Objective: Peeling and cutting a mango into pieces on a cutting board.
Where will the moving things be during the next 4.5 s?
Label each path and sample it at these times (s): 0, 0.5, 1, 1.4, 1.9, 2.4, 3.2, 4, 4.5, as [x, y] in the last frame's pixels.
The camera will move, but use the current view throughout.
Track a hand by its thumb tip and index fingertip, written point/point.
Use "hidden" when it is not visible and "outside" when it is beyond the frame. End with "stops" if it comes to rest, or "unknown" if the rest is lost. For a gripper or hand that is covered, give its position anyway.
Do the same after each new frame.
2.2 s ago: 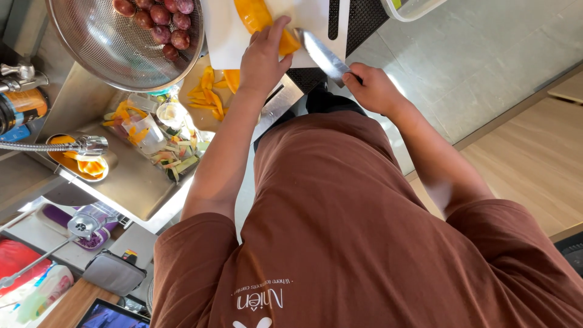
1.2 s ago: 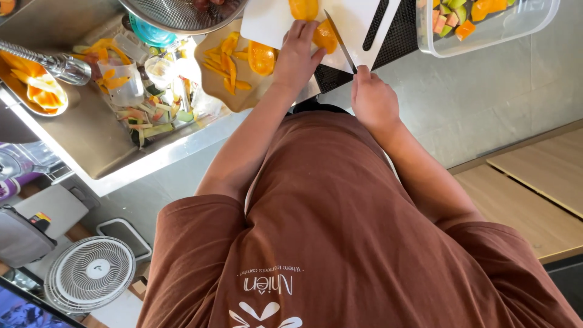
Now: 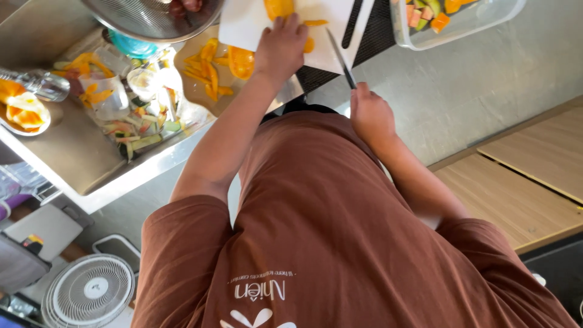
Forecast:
kitchen knife with black handle: [344, 66] [324, 63] [313, 60] [331, 60] [323, 65] [321, 68] [317, 70] [311, 70] [338, 93]
small peeled mango piece: [305, 43] [294, 42] [293, 43] [290, 40] [302, 47] [301, 48] stops
left hand: [297, 49]/[302, 34] [294, 56]/[283, 37] [294, 54]/[286, 37] [295, 43]/[274, 32] [305, 63]/[291, 35] [305, 62]/[290, 34] [300, 66]/[284, 50] [296, 65]/[288, 53] [295, 65]/[294, 42]
right hand: [354, 93]/[359, 93] [335, 92]/[341, 87] [324, 86]/[331, 87] [342, 90]/[347, 90] [335, 90]/[340, 90] [335, 91]/[340, 93] [329, 97]/[335, 95] [324, 92]/[328, 91] [344, 104]/[345, 114]

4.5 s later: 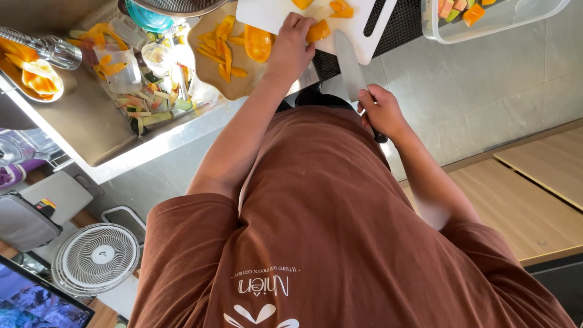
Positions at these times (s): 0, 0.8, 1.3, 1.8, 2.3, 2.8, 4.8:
kitchen knife with black handle: [354, 80] [357, 69] [496, 46] [390, 73] [359, 61] [335, 56] [347, 21]
small peeled mango piece: [317, 31] [350, 21] hidden hidden hidden hidden hidden
large peeled mango slice: [302, 3] [302, 3] [302, 3] [302, 3] [302, 3] [302, 3] outside
thin mango trimmings: [342, 9] [342, 9] [342, 9] [340, 12] [344, 9] [318, 8] hidden
left hand: [312, 46]/[313, 21] [339, 36]/[349, 13] unknown
right hand: [359, 92]/[359, 103] [363, 76]/[363, 90] [500, 66]/[505, 61] [399, 88]/[396, 95] [366, 69]/[362, 80] [344, 66]/[344, 76] [570, 130]/outside

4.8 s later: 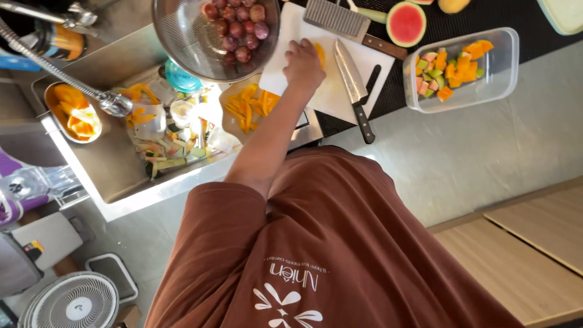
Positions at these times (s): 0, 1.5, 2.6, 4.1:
kitchen knife with black handle: [354, 89] [350, 90] [343, 108] [332, 104]
large peeled mango slice: [317, 55] [327, 78] [326, 81] [310, 76]
left hand: [320, 72]/[303, 48] [323, 94]/[322, 58] [323, 97]/[323, 61] [309, 91]/[300, 71]
right hand: [523, 145]/[542, 122] [353, 109]/[358, 101] [351, 137]/[355, 127] [341, 136]/[345, 125]

